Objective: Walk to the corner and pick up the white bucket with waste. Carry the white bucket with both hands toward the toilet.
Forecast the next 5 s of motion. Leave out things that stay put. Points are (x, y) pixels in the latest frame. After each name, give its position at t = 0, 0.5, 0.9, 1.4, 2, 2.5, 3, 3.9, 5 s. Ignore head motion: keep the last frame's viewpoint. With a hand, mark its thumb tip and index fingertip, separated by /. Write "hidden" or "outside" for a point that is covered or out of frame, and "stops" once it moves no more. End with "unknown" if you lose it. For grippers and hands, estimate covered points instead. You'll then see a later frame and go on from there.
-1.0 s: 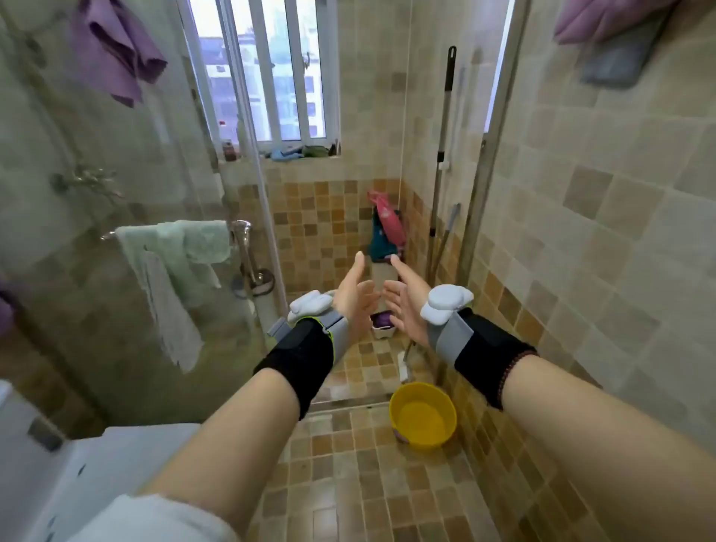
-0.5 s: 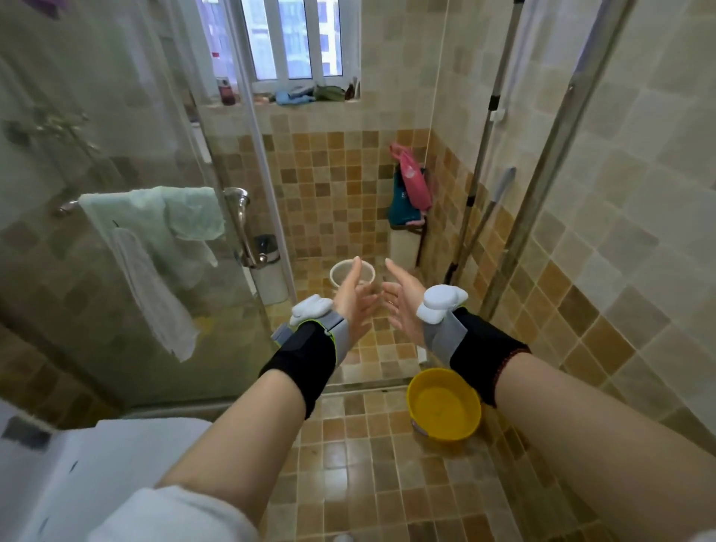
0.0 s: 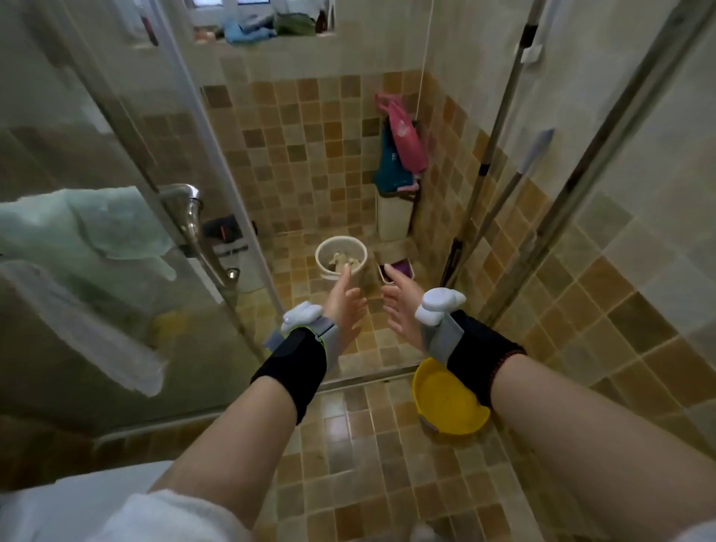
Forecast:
white bucket with waste: (341, 259) (341, 259) (341, 259) (341, 259) (341, 259) (342, 257) (353, 262) (374, 207) (378, 354)
left hand: (353, 264)/(369, 291) (358, 214)/(370, 238) (356, 201)/(367, 222) (347, 216)/(356, 231) (348, 262)/(350, 271) (344, 269)/(348, 275) (348, 263)/(354, 269) (368, 208)/(374, 219) unknown
right hand: (381, 262)/(382, 283) (378, 213)/(378, 233) (373, 201)/(374, 219) (362, 216)/(363, 227) (359, 257)/(361, 265) (356, 266)/(359, 274) (365, 263)/(361, 265) (392, 204)/(390, 213) (406, 341)/(406, 350)

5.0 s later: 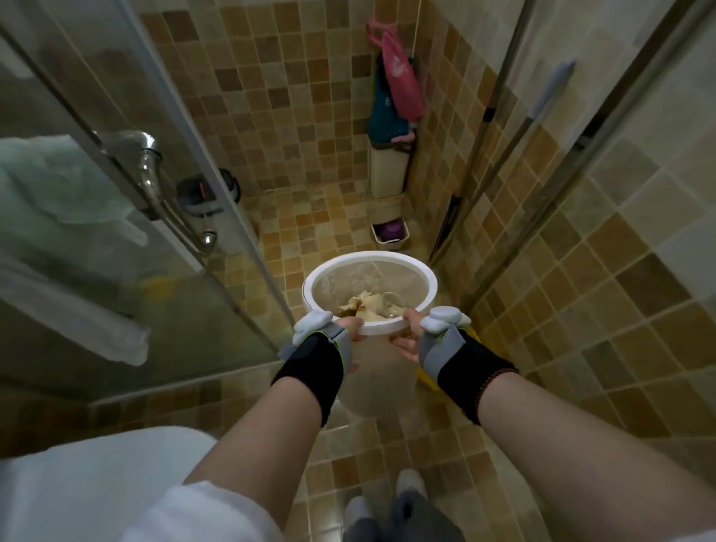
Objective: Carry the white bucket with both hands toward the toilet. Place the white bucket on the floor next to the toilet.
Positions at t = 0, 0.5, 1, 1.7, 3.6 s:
white bucket with waste: (371, 323) (371, 409) (343, 536) outside outside
right hand: (402, 310)/(401, 317) (404, 389)/(404, 387) (361, 507)/(370, 478) outside outside

